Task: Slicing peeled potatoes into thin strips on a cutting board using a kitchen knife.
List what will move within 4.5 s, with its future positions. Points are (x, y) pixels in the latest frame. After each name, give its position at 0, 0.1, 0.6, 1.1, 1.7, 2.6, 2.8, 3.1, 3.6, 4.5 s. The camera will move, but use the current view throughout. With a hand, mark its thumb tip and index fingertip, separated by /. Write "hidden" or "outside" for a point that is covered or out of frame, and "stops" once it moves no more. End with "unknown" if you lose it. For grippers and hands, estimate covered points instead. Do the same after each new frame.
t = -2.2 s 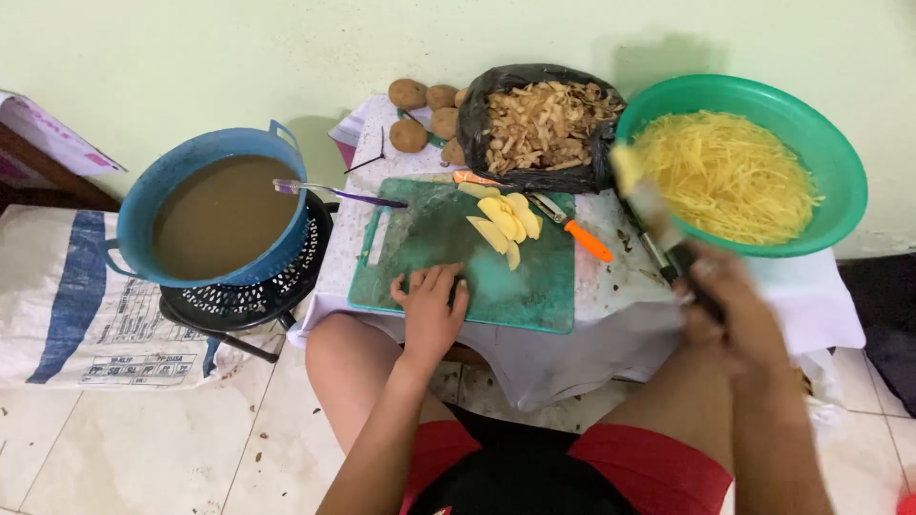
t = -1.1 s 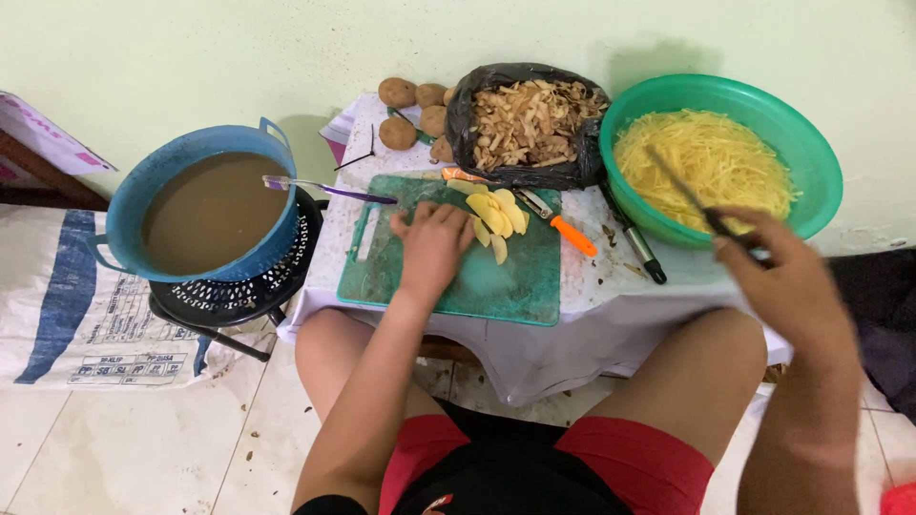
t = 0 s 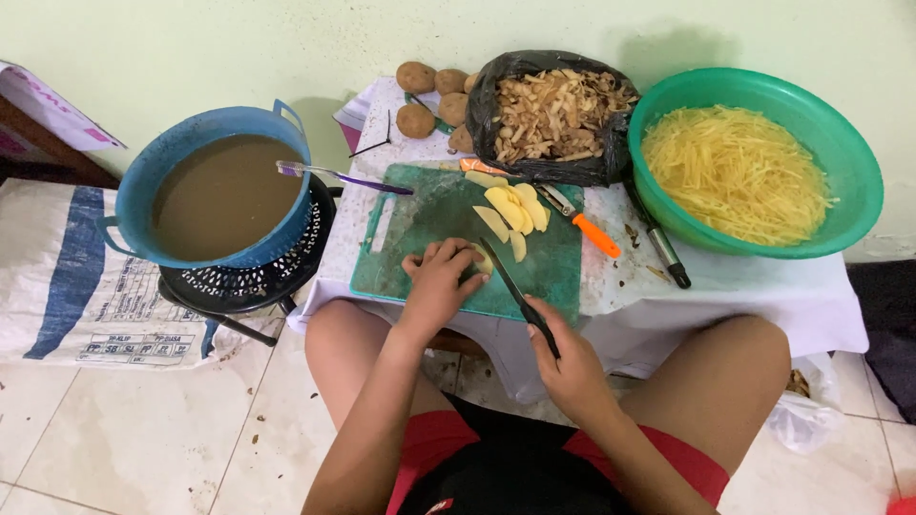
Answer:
black-handled kitchen knife: (520, 299) (521, 297) (520, 299) (523, 309) (518, 304) (522, 297) (518, 297) (501, 281) (533, 317) (524, 306)
left hand: (484, 274)/(483, 264) (486, 274)/(482, 262) (491, 272)/(486, 258) (484, 274)/(479, 255) (478, 272)/(477, 258) (475, 267)/(475, 258) (477, 266)/(479, 258) (476, 266)/(478, 260) (476, 263)/(483, 259) (468, 262)/(476, 258)
right hand: (537, 331)/(528, 296) (539, 327)/(529, 294) (536, 330)/(527, 299) (535, 349)/(531, 316) (530, 341)/(526, 308) (537, 333)/(530, 302) (537, 326)/(524, 298) (516, 307)/(509, 283) (557, 349)/(545, 319) (546, 336)/(533, 313)

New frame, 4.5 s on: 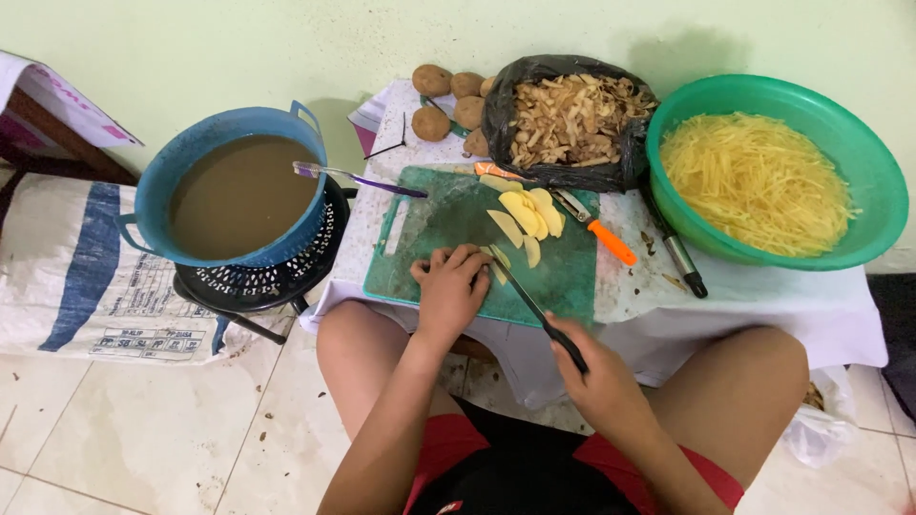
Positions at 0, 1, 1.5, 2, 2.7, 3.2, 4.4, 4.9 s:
black-handled kitchen knife: (540, 313) (527, 298) (543, 320) (528, 296) (538, 322) (528, 294) (538, 309) (555, 310)
right hand: (561, 344)/(548, 321) (542, 322)/(532, 301) (564, 367)/(557, 333) (546, 321)/(535, 297) (560, 352)/(549, 323) (545, 317)/(532, 295) (552, 346)/(545, 316) (580, 326)/(569, 308)

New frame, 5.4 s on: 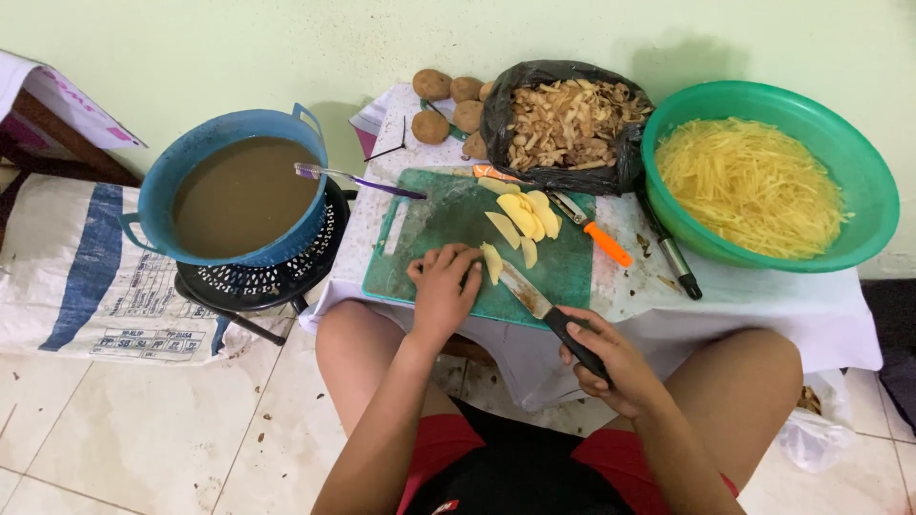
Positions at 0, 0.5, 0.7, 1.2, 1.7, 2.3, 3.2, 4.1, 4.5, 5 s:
black-handled kitchen knife: (550, 313) (737, 225) (782, 194) (756, 235) (670, 246) (624, 274) (564, 313) (539, 305) stops
peeled potato slice: (491, 262) (701, 151) hidden hidden hidden hidden hidden hidden hidden hidden
peeled potato slice: (502, 227) (502, 227) (502, 227) (502, 227) (506, 234) (509, 234) (494, 284) (495, 263) stops
left hand: (479, 262)/(483, 253) (481, 273)/(474, 256) (483, 272)/(476, 257) (506, 255)/(494, 227) (506, 242)/(499, 243) (513, 248)/(505, 248) (482, 260)/(479, 248) (509, 283)/(487, 253) (501, 274)/(496, 259) (496, 279)/(490, 259)
right hand: (573, 323)/(559, 310) (772, 253)/(760, 234) (787, 224)/(793, 199) (773, 270)/(775, 242) (680, 281)/(687, 255) (637, 311)/(639, 283) (581, 341)/(575, 312) (554, 329)/(544, 301) (550, 327)/(539, 299) (545, 344)/(542, 312)

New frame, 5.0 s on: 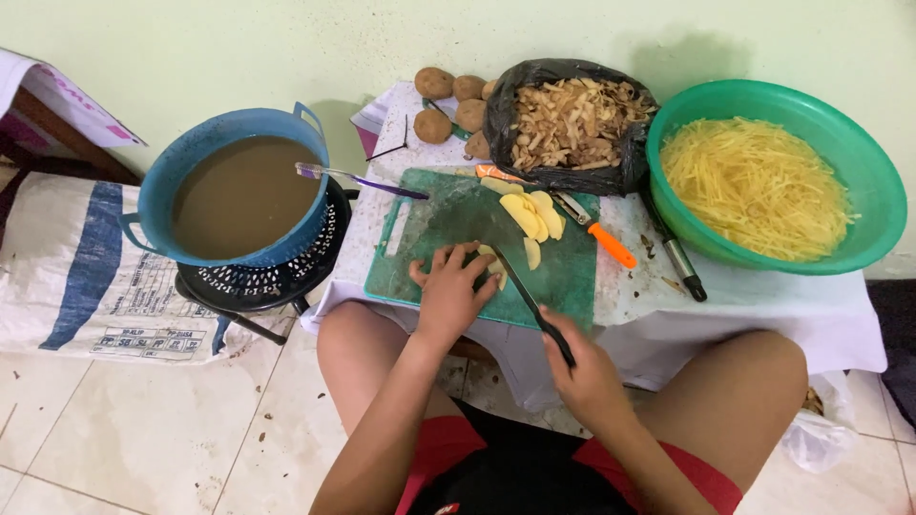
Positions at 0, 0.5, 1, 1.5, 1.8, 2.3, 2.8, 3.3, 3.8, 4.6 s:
black-handled kitchen knife: (535, 309) (536, 315) (531, 310) (536, 313) (524, 294) (540, 320) (525, 300) (543, 331) (525, 302) (530, 303)
right hand: (546, 347)/(543, 315) (548, 351)/(545, 320) (542, 349)/(541, 315) (549, 351)/(544, 317) (537, 319)/(531, 298) (554, 363)/(551, 328) (536, 335)/(533, 304) (564, 366)/(554, 337) (544, 328)/(536, 304) (551, 332)/(540, 308)

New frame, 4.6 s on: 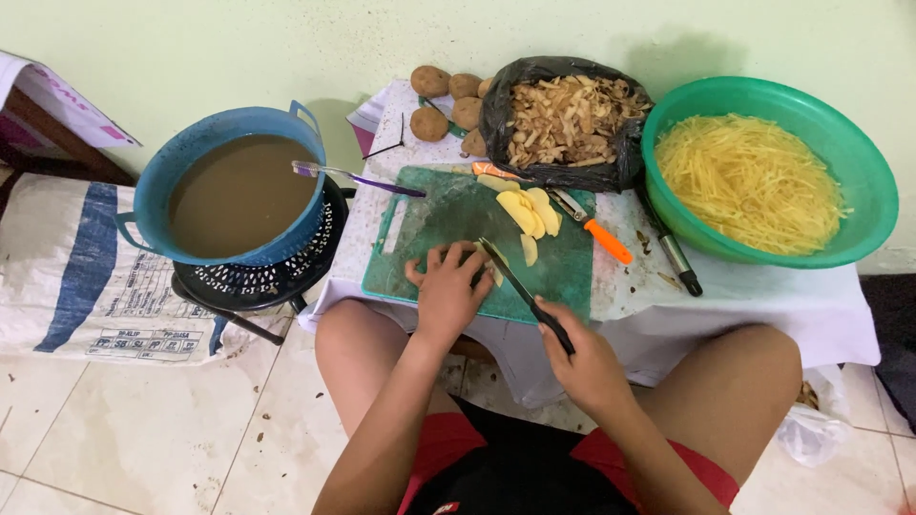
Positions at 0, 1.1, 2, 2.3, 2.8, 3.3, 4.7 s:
black-handled kitchen knife: (528, 299) (528, 303) (542, 327) (521, 295) (511, 286) (535, 321) (533, 304)
right hand: (549, 327)/(538, 304) (541, 339)/(537, 308) (563, 361)/(552, 330) (542, 322)/(533, 300) (528, 314)/(522, 293) (551, 362)/(547, 331) (546, 342)/(543, 311)

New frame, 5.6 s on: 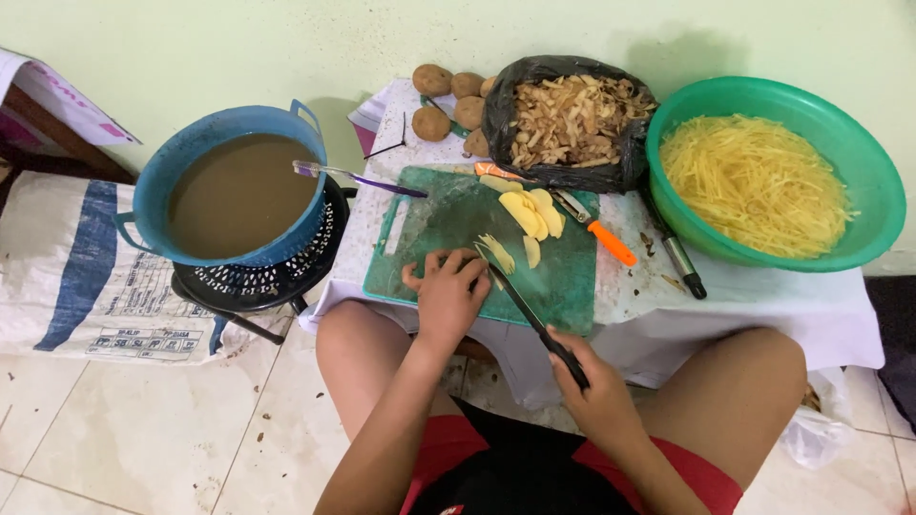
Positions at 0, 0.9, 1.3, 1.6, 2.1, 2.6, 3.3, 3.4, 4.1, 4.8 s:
black-handled kitchen knife: (540, 328) (518, 299) (544, 334) (548, 316) (556, 311) (553, 317) (555, 321) (556, 320) (757, 228) (793, 224)
peeled potato slice: (495, 256) (498, 254) (496, 256) (496, 256) (493, 259) (494, 258) (498, 264) (498, 263) (718, 145) hidden
right hand: (554, 367)/(549, 338) (534, 328)/(529, 305) (561, 365)/(555, 336) (568, 345)/(559, 318) (579, 329)/(570, 314) (571, 328)/(563, 316) (578, 333)/(569, 324) (580, 332)/(569, 324) (790, 258)/(784, 242) (809, 251)/(816, 234)

